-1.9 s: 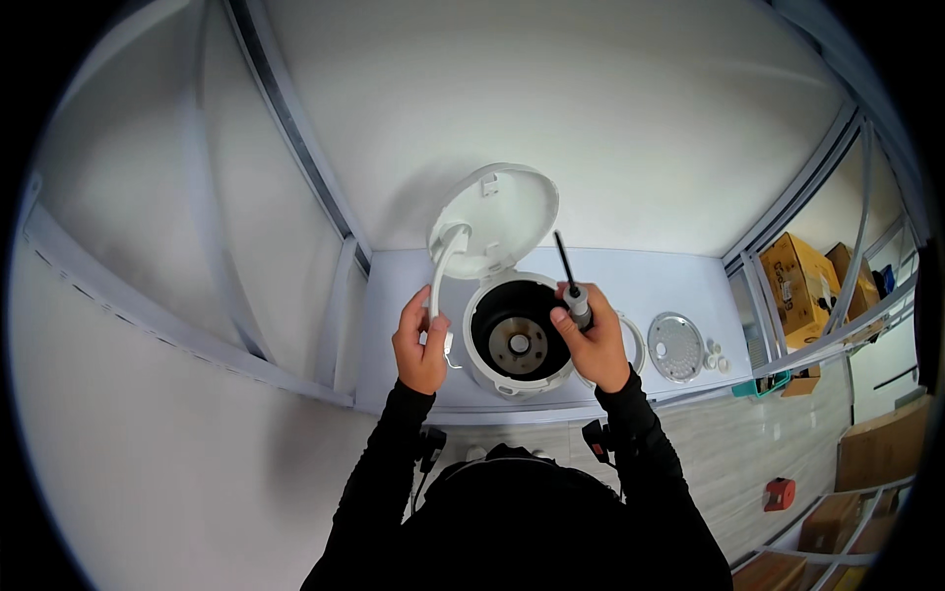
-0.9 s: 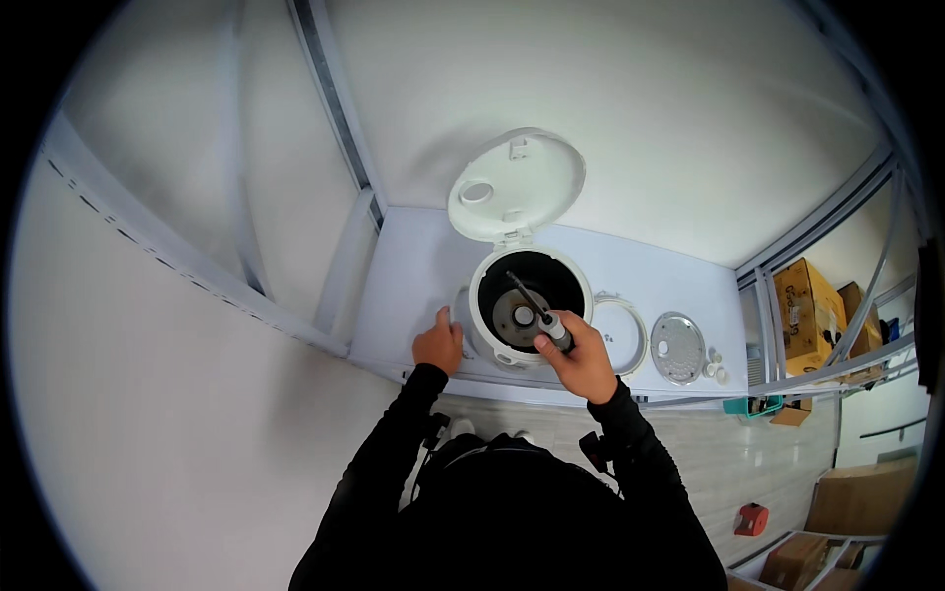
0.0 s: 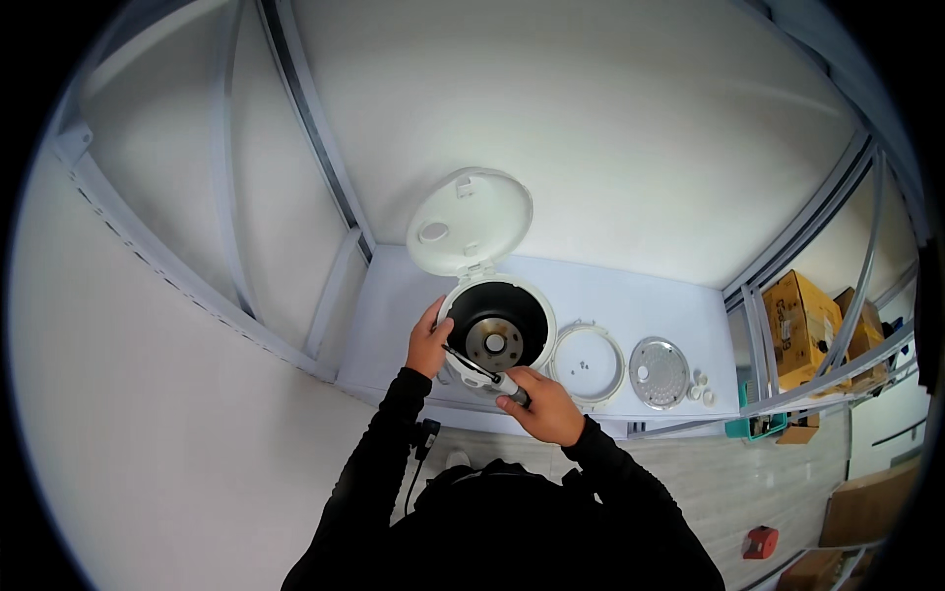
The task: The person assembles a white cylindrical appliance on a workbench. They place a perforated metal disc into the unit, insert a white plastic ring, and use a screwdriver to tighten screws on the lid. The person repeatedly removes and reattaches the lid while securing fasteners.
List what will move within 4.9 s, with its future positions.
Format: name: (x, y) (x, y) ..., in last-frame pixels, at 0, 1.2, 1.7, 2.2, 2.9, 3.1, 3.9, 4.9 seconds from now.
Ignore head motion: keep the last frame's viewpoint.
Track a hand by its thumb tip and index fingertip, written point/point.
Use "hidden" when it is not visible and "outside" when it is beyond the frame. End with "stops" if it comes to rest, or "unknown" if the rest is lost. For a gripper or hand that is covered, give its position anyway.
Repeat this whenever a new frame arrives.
grey-handled screwdriver: (499, 381) (522, 347) (516, 355) (533, 323) (561, 338) (581, 348) (531, 441) (502, 437)
white rice cooker lid: (470, 222) (406, 296) (416, 315) (448, 338) (502, 357) (501, 359) (506, 350) (506, 350)
white rice cooker body: (498, 331) (501, 323) (501, 326) (490, 309) (499, 314) (499, 316) (491, 318) (491, 318)
left hand: (450, 320)/(444, 297) (455, 354)/(436, 327) (473, 368)/(450, 345) (478, 373)/(440, 346) (498, 387)/(468, 359) (493, 397)/(467, 375) (497, 405)/(494, 396) (505, 426)/(509, 406)
right hand: (501, 401)/(503, 374) (532, 361)/(533, 341) (517, 375)/(520, 358) (529, 339)/(531, 320) (557, 361)/(556, 340) (564, 367)/(567, 349) (525, 469)/(537, 440) (496, 463)/(500, 435)

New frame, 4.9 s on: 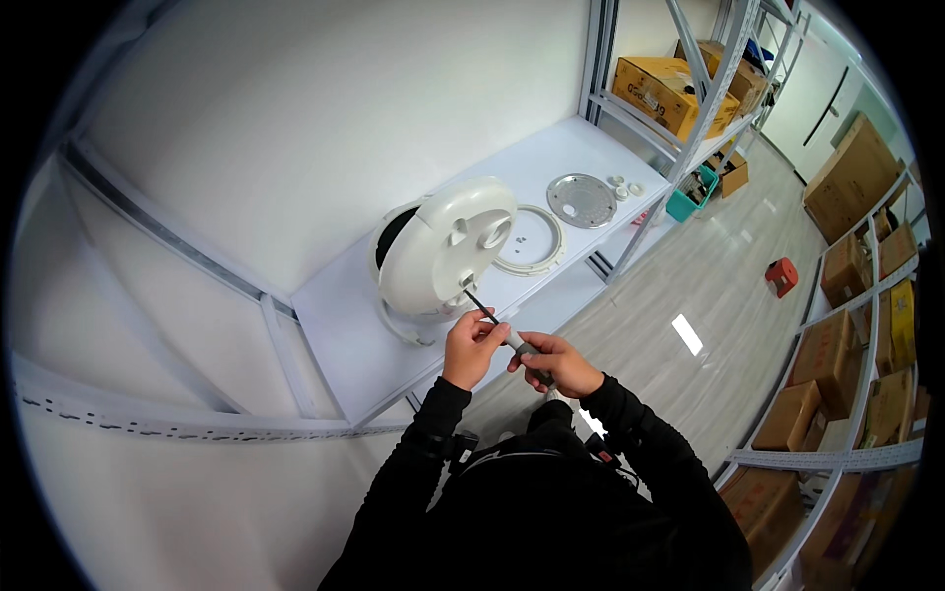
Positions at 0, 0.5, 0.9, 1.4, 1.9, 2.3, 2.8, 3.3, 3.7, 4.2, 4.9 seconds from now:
left hand: (504, 327)/(493, 312) (506, 325)/(498, 313) (507, 320)/(506, 318) (516, 327)/(517, 321) (511, 329)/(512, 320) (511, 330)/(511, 320) (511, 329)/(512, 317) (510, 328)/(511, 315) (511, 328)/(512, 312) stops
right hand: (525, 356)/(507, 337) (524, 359)/(518, 330) (542, 347)/(531, 326) (533, 362)/(535, 330) (531, 367)/(534, 331) (534, 360)/(527, 342) (534, 361)/(528, 344) (539, 363)/(528, 347) (543, 360)/(533, 339) (539, 359)/(535, 331) (534, 355)/(528, 339)

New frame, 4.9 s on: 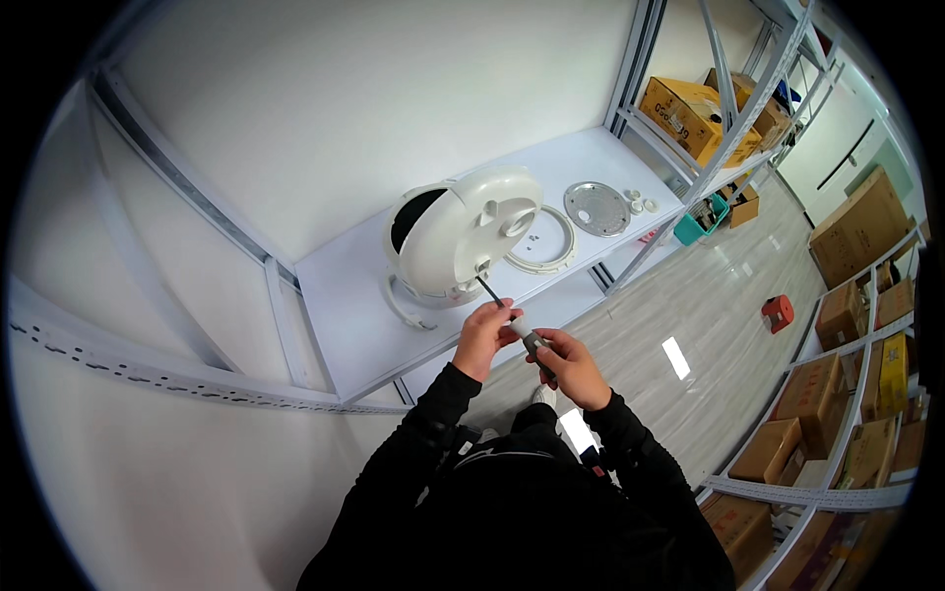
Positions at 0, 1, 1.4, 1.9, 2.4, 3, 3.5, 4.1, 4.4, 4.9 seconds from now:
grey-handled screwdriver: (518, 324) (521, 327) (523, 324) (529, 324) (532, 335) (488, 352) (572, 269) (549, 229) (530, 211) (518, 267)
white rice cooker lid: (471, 232) (471, 232) (471, 232) (471, 232) (471, 232) (471, 232) (471, 232) (436, 207) (437, 226) (437, 228)
small metal screw: hidden hidden hidden (480, 281) (470, 310) (432, 327) (405, 339) stops
left hand: (501, 309)/(511, 303) (474, 279)/(494, 289) (473, 279)/(495, 287) (474, 281)/(492, 280) (461, 308)/(471, 305) (408, 341)/(408, 336) (409, 340)/(395, 326) (436, 280)/(386, 259) (430, 276)/(386, 269) (470, 294)/(445, 290)
right hand: (537, 350)/(531, 333) (533, 362)/(540, 330) (541, 358)/(539, 328) (550, 357)/(548, 325) (558, 362)/(548, 332) (520, 350)/(506, 337) (540, 283)/(547, 267) (515, 241)/(509, 218) (506, 234)/(503, 222) (513, 282)/(504, 267)

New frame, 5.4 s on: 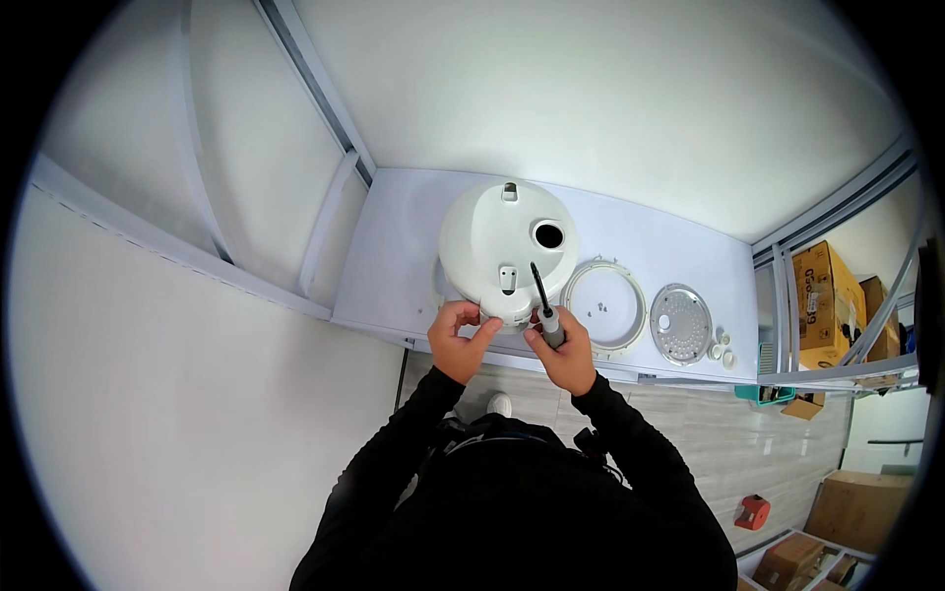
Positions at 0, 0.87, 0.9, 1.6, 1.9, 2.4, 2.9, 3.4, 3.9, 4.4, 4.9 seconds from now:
grey-handled screwdriver: (549, 318) (554, 301) (546, 305) (507, 351) (464, 346) (469, 317) (486, 326) (590, 277) (595, 280) (634, 285) (632, 337)
white rice cooker lid: (508, 244) (508, 244) (508, 244) (508, 244) (508, 244) (508, 244) (508, 244) (510, 245) (510, 236) (518, 244) (510, 335)
small white plastic hinge cover: (508, 316) (507, 317) (506, 323) (470, 325) (431, 318) (403, 289) (421, 278) (409, 277) stops
left hand: (497, 321)/(478, 312) (492, 316)/(481, 309) (494, 317)/(483, 311) (455, 333)/(445, 308) (418, 328)/(408, 312) (392, 293)/(385, 290) (409, 271)/(402, 267) (464, 256)/(447, 220) (473, 262)/(441, 214) (464, 290)/(430, 233) (482, 342)/(455, 286)
right hand: (529, 334)/(535, 318) (523, 316)/(530, 319) (520, 319)/(529, 320) (488, 358)/(499, 341) (465, 352)/(463, 334) (458, 332)/(459, 323) (467, 328)/(470, 314) (557, 290)/(571, 264) (562, 283)/(591, 252) (581, 298)/(615, 252) (575, 341)/(592, 325)

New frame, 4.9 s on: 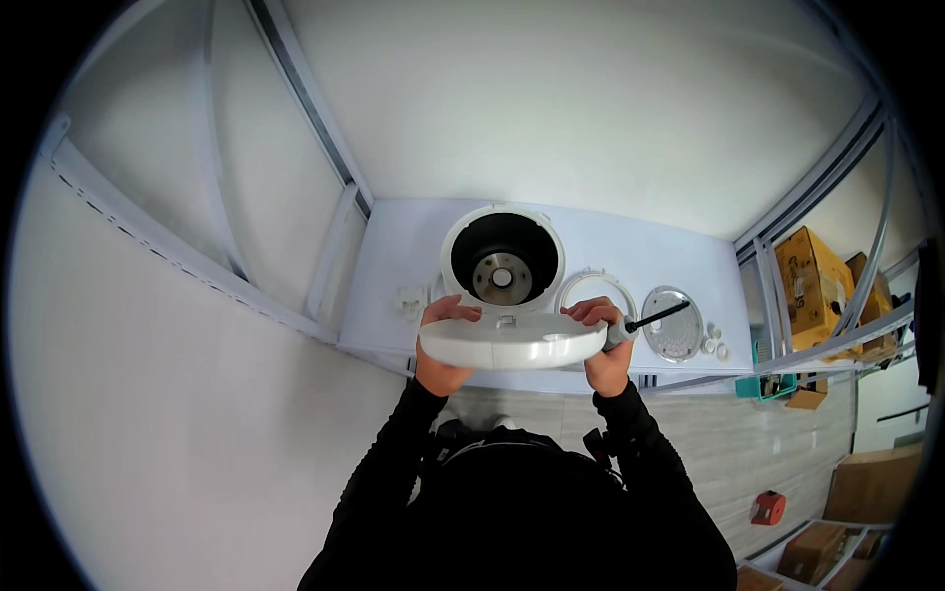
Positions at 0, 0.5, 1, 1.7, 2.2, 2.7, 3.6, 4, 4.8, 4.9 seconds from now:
grey-handled screwdriver: (623, 329) (629, 326) (540, 390) (436, 340) (463, 334) (452, 301) (529, 271) (531, 268) stops
white rice cooker lid: (511, 338) (515, 341) (425, 363) (372, 288) (390, 279) stops
left hand: (485, 350)/(456, 299) (487, 348)/(459, 305) (389, 363)/(382, 328) (369, 336)/(352, 311) (391, 311)/(376, 297) (387, 312)/(353, 308) (487, 305)/(471, 276) stops
right hand: (571, 339)/(585, 323) (572, 346)/(588, 326) (507, 372)/(514, 366) (449, 338)/(424, 321) (466, 338)/(448, 318) (443, 319)/(445, 297) (541, 277)/(554, 257) (520, 273)/(532, 253) (514, 266)/(526, 250) (518, 265)/(530, 248)

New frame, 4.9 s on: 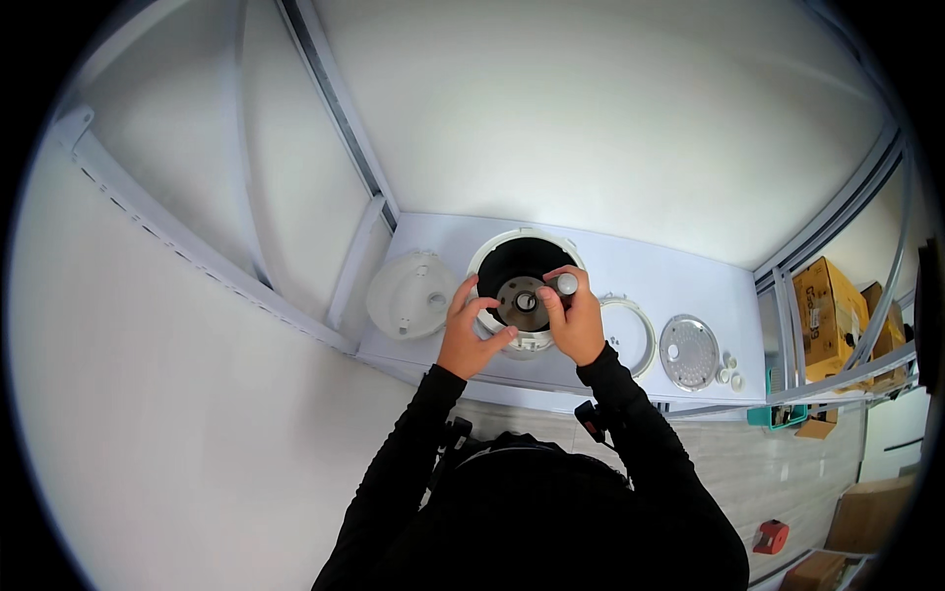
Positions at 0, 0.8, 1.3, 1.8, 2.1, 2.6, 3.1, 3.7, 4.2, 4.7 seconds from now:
grey-handled screwdriver: (560, 288) (543, 308) (482, 334) (482, 344) (503, 361) (573, 403) (632, 427) (621, 404) (596, 343) (593, 332)
white rice cooker lid: (412, 294) (412, 294) (415, 293) (411, 282) (396, 244) (442, 319) (543, 428) (563, 337) (538, 285) (536, 271)
left hand: (511, 331)/(496, 303) (412, 341)/(414, 327) (409, 336)/(414, 337) (411, 323)/(416, 318) (401, 308)/(407, 300) (423, 366)/(428, 345) (505, 458)/(521, 476) (516, 387)/(489, 328) (503, 331)/(457, 274) (504, 314)/(465, 258)
right hand: (544, 290)/(556, 274) (536, 324)/(554, 309) (478, 349)/(493, 339) (473, 364)/(485, 354) (501, 376)/(536, 356) (576, 402)/(621, 392) (597, 421)/(639, 375) (616, 381)/(620, 360) (576, 316)/(594, 303) (569, 308)/(602, 287)

